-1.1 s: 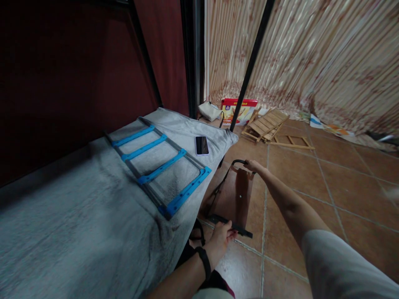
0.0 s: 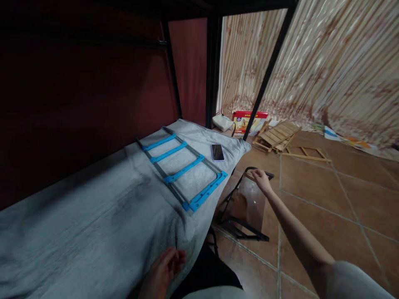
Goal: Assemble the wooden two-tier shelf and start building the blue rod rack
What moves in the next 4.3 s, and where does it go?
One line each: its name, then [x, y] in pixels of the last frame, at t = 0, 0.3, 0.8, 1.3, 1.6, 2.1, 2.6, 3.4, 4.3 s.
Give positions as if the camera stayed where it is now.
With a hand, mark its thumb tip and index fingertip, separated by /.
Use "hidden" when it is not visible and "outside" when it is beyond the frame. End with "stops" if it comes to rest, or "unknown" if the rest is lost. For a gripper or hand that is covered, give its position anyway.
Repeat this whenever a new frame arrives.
blue and gray ladder-like rack frame: [180, 164] [180, 164] [180, 164] [180, 164] [180, 164] [180, 164] [181, 167] [164, 164] [42, 265]
left hand: [179, 248]/[177, 255] [162, 249]/[163, 244] [173, 219]/[170, 217] [166, 226]/[165, 221] [67, 293]/[63, 280] outside outside outside outside
right hand: [252, 172]/[251, 174] [227, 179]/[225, 176] [219, 177]/[219, 172] [200, 191]/[197, 184] [167, 243]/[158, 232] [170, 240]/[163, 228] [183, 201]/[182, 194] [180, 185]/[181, 182] outside/[86, 291]

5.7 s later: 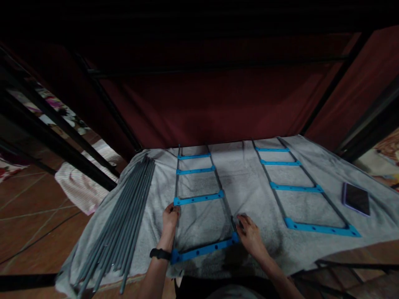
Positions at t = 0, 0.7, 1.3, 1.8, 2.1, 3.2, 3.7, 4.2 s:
blue and gray ladder-like rack frame: [199, 193] [198, 194] [198, 194] [198, 194] [198, 194] [197, 192] [193, 194] [192, 197]
gray metal rod: hidden hidden [137, 215] [163, 191] [228, 191] [282, 170] [302, 152] [305, 128]
left hand: [179, 205]/[180, 206] [166, 208]/[167, 205] [140, 221]/[141, 220] [165, 205]/[163, 205] [220, 212]/[222, 208] [178, 210]/[175, 204] [169, 200]/[166, 204] [167, 208]/[160, 212]
right hand: [240, 226]/[236, 218] [235, 232]/[229, 224] [235, 233]/[229, 228] [234, 229]/[230, 218] [230, 212]/[226, 206] [265, 183]/[265, 188] [269, 177]/[270, 181] [256, 152]/[256, 165]

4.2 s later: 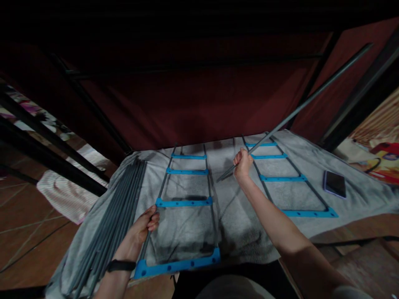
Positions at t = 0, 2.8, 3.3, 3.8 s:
gray metal rod: [284, 122] [198, 99] stops
right hand: [242, 148]/[243, 159] [197, 131]/[202, 136] stops

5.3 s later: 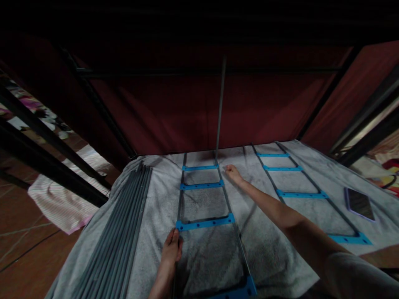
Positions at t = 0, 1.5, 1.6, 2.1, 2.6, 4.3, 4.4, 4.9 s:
gray metal rod: hidden [131, 233] [133, 233] [138, 233] [204, 223] hidden [252, 103] [229, 101]
left hand: [179, 226]/[181, 235] [133, 249]/[132, 246] [136, 248]/[134, 246] [142, 242]/[138, 244] [189, 248]/[187, 245] [179, 235]/[176, 227] stops

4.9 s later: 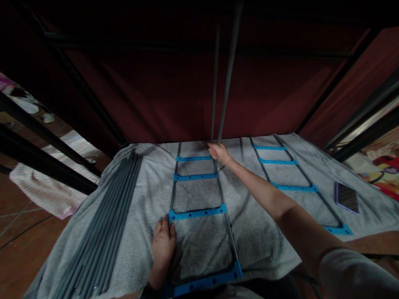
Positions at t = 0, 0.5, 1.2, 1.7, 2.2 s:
gray metal rod: [227, 85] [227, 89] [236, 92] [229, 90] [224, 101]

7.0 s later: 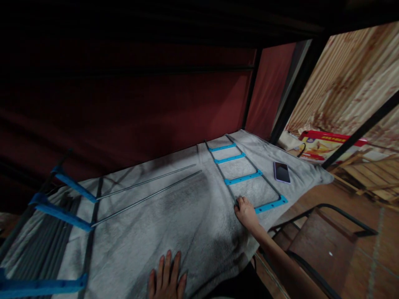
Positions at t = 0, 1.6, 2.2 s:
blue and gray ladder-like rack frame: [241, 174] [240, 179] [230, 180]
right hand: [238, 207]/[236, 201] [262, 183]/[265, 186] [254, 174]/[262, 175]

